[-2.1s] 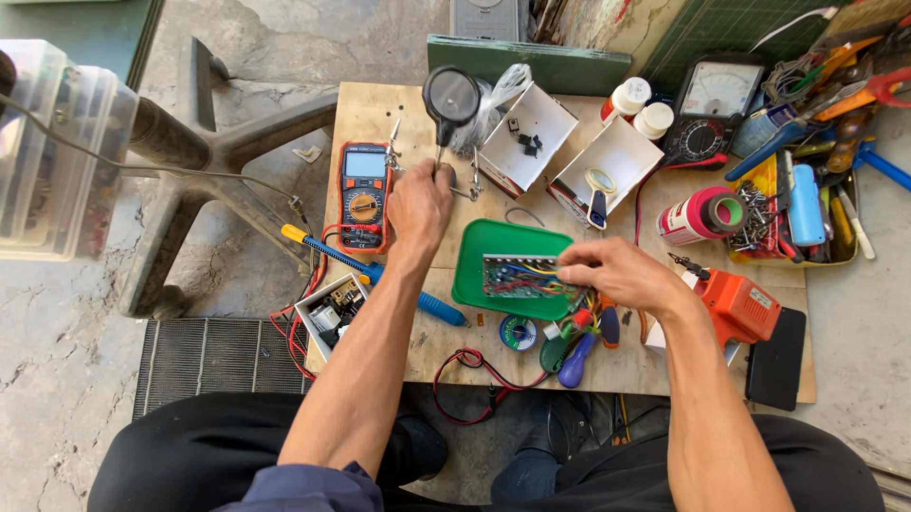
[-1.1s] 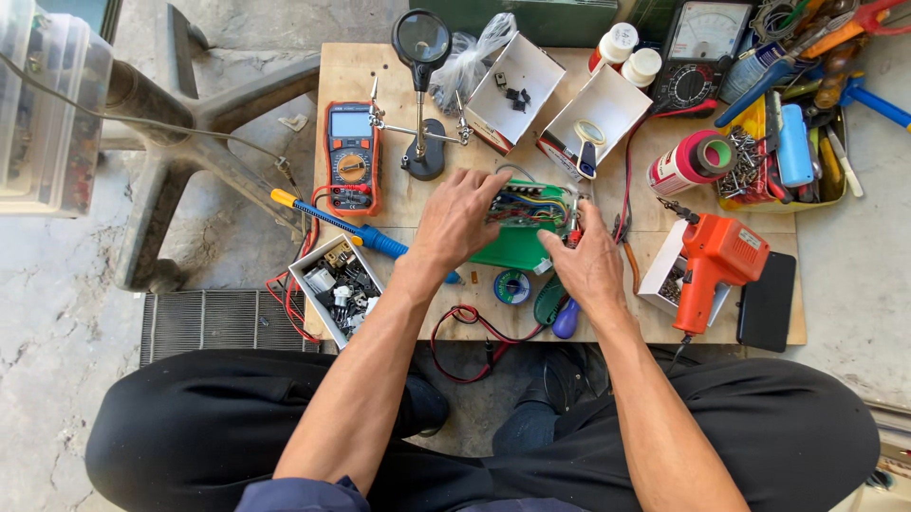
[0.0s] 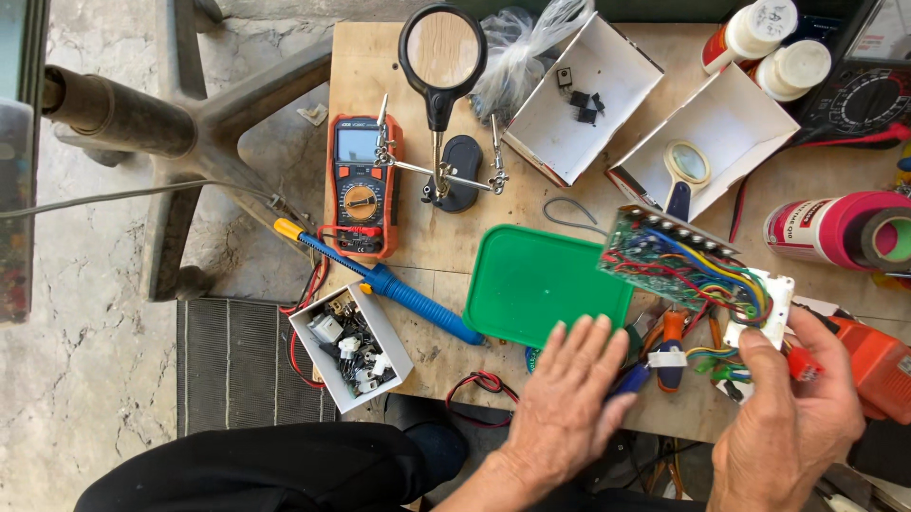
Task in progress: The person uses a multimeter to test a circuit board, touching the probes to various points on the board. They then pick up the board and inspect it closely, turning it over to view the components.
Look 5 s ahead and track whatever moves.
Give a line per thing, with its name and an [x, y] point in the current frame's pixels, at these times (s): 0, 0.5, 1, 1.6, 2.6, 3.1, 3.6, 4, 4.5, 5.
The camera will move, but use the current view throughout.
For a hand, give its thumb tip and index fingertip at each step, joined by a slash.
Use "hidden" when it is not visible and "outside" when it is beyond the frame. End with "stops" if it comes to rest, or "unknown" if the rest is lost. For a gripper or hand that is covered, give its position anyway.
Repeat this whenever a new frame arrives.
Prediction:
circuit board with colored wires: [686, 266] [585, 288] [555, 274] [559, 279] [545, 289] stops
red multimeter probe: hidden hidden hidden hidden [556, 440] outside [530, 492] [481, 440] [365, 415] [421, 375]
black multimeter probe: hidden hidden hidden hidden hidden hidden outside outside [594, 469] [669, 445]
left hand: [634, 398]/[626, 335] [510, 318]/[454, 268] [498, 298]/[479, 252] [456, 275]/[467, 255] [574, 463]/[577, 451] outside [558, 511]/outside [463, 466]/[482, 377] [398, 459]/[447, 399] [417, 390]/[387, 332]
right hand: [750, 333]/[785, 310] [655, 333]/[685, 298] [618, 315]/[643, 286] [621, 322]/[642, 290] [536, 508]/[533, 458] outside/[735, 504] [505, 511]/[507, 450] outside [589, 460]/[582, 448] [647, 438]/[667, 417]

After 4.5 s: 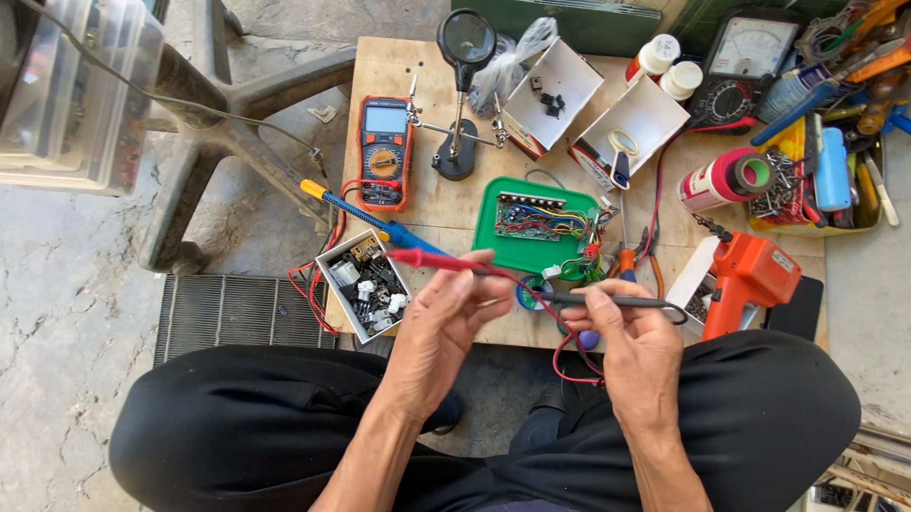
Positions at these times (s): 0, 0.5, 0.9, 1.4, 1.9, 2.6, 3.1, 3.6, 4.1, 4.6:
red multimeter probe: [434, 260] [453, 272] [505, 249] [517, 296] [460, 272] [476, 248] [498, 222] [501, 228] [495, 223] [492, 220]
black multimeter probe: [598, 300] [648, 247] [530, 297] [528, 346] [652, 240] [589, 247] [593, 232] [587, 235] [582, 229] [563, 247]
left hand: [468, 277]/[491, 255] [457, 271]/[419, 249] [489, 272]/[524, 264] [514, 297]/[512, 329] [471, 313]/[485, 258] [464, 223]/[490, 236] [513, 212]/[515, 202] [517, 217]/[520, 207] [510, 214]/[513, 204] [507, 212]/[511, 203]
right hand: [594, 290]/[587, 292] [635, 243]/[645, 233] [525, 313]/[521, 293] [554, 341]/[508, 318] [640, 228]/[641, 226] [572, 237]/[569, 231] [578, 218]/[573, 218] [571, 218]/[564, 219] [566, 212]/[562, 216] [552, 234]/[548, 233]

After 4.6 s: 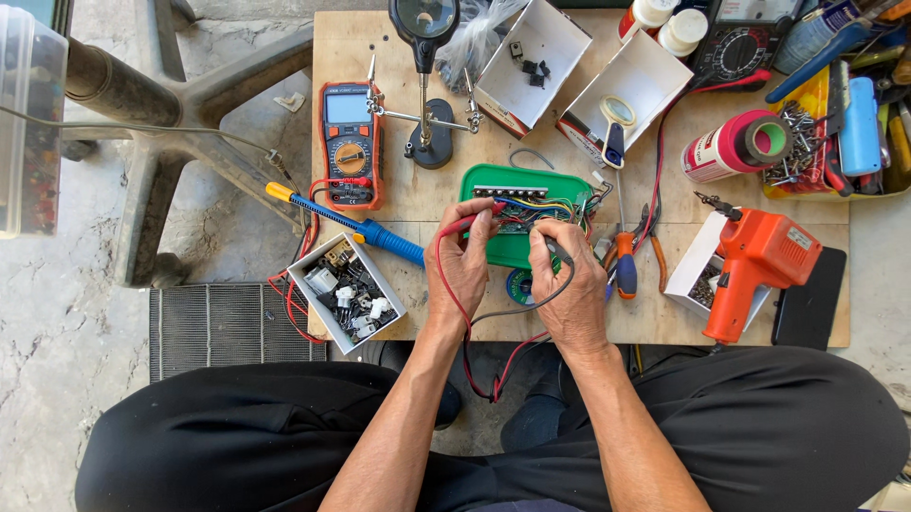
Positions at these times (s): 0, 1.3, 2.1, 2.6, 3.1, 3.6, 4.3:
red multimeter probe: [471, 220] [487, 243] [495, 244] [495, 243] [501, 252] stops
left hand: [487, 211]/[491, 199] [498, 234]/[504, 222] [503, 241]/[506, 228] [505, 240]/[508, 228] [511, 250]/[517, 235] stops

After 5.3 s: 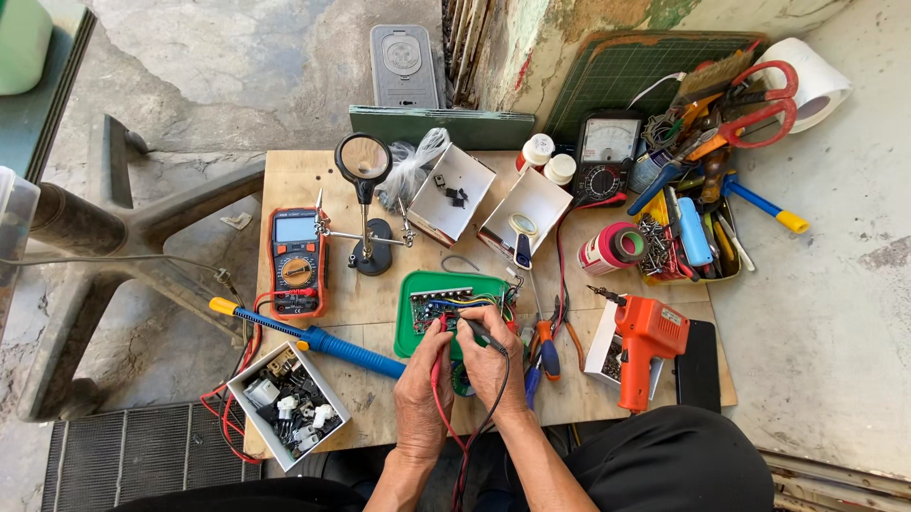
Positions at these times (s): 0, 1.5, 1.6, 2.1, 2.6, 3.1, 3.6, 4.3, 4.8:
red multimeter probe: [438, 353] [445, 361] [446, 359] [453, 356] [454, 357] [453, 357] [423, 318] [433, 335] [438, 340]
black multimeter probe: [480, 331] [486, 333] [486, 333] [492, 335] [494, 332] [507, 327] [502, 327] [502, 335] [505, 312]
left hand: [448, 354]/[451, 336] [454, 352]/[458, 339] [454, 351]/[459, 338] [456, 349]/[461, 336] [458, 350]/[461, 337] [456, 350]/[460, 337] [439, 310]/[442, 300] [444, 328]/[450, 318] [449, 333]/[455, 325]
right hand: [462, 324]/[461, 317] [467, 320]/[468, 314] [468, 320]/[469, 315] [470, 319]/[471, 315] [472, 315]/[472, 309] [481, 313]/[483, 308] [479, 317]/[479, 314] [481, 322]/[481, 317] [479, 307]/[478, 301]

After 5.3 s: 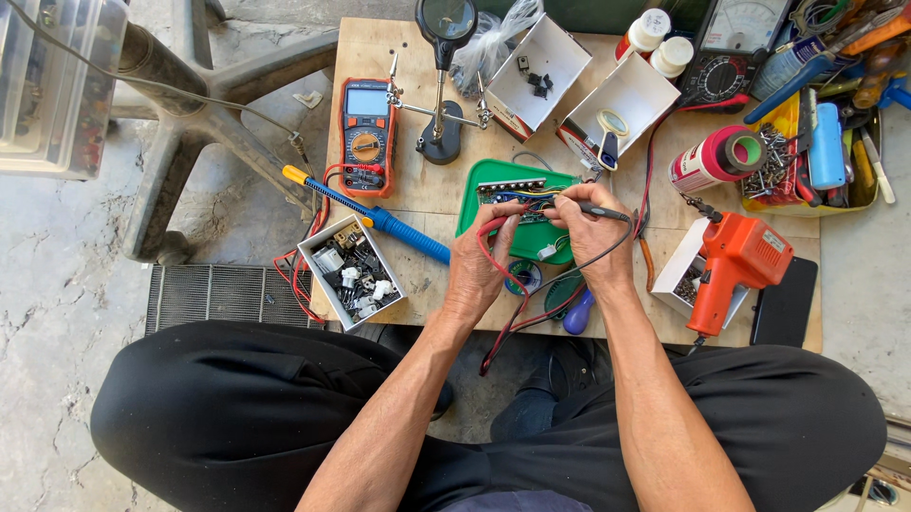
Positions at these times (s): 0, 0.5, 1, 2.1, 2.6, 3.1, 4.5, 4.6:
red multimeter probe: [500, 220] [509, 214] [514, 201] [512, 203] [515, 207] [500, 204] stops
left hand: [513, 214]/[520, 207] [522, 210]/[528, 204] [529, 200]/[535, 192] [525, 200]/[531, 192] [526, 204]/[531, 198] [513, 201]/[518, 194] stops

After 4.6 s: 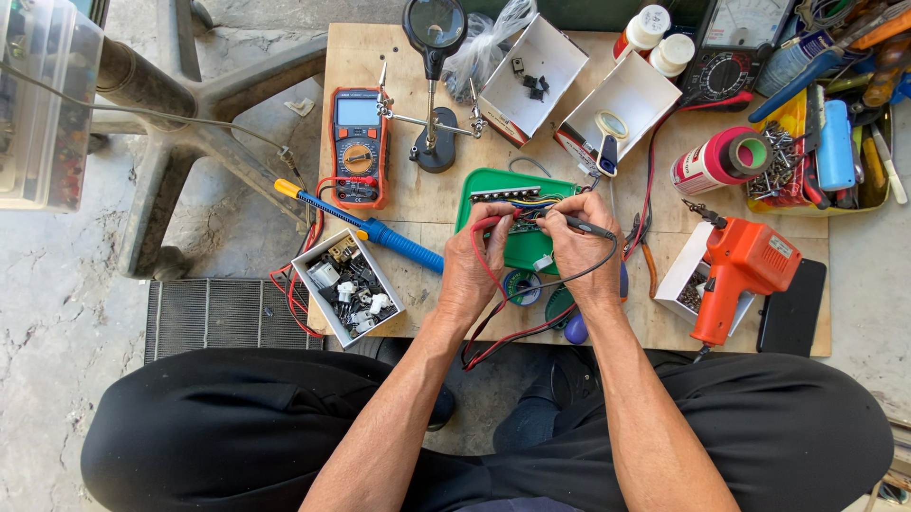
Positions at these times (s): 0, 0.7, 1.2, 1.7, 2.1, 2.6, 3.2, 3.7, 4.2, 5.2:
red multimeter probe: [492, 220] [493, 220] [493, 221] [494, 219] [495, 220] [495, 220] [490, 225] [495, 226] [515, 282] [496, 282]
black multimeter probe: [576, 223] [572, 223] [569, 224] [570, 224] [570, 222] [570, 223] [568, 229] [574, 228] [600, 270] [478, 304]
left hand: [508, 215]/[511, 207] [508, 215]/[511, 208] [508, 216]/[512, 208] [509, 215]/[513, 205] [511, 217]/[517, 206] [511, 216]/[517, 207] [506, 222]/[510, 214] [509, 222]/[514, 215] [527, 269]/[538, 246] [460, 273]/[475, 269]
right hand: [553, 213]/[554, 211] [550, 215]/[551, 212] [551, 214]/[550, 212] [549, 212]/[549, 213] [552, 216]/[551, 214] [552, 215]/[552, 213] [543, 221]/[547, 221] [551, 220]/[554, 217] [575, 253]/[578, 241] [515, 336]/[495, 306]

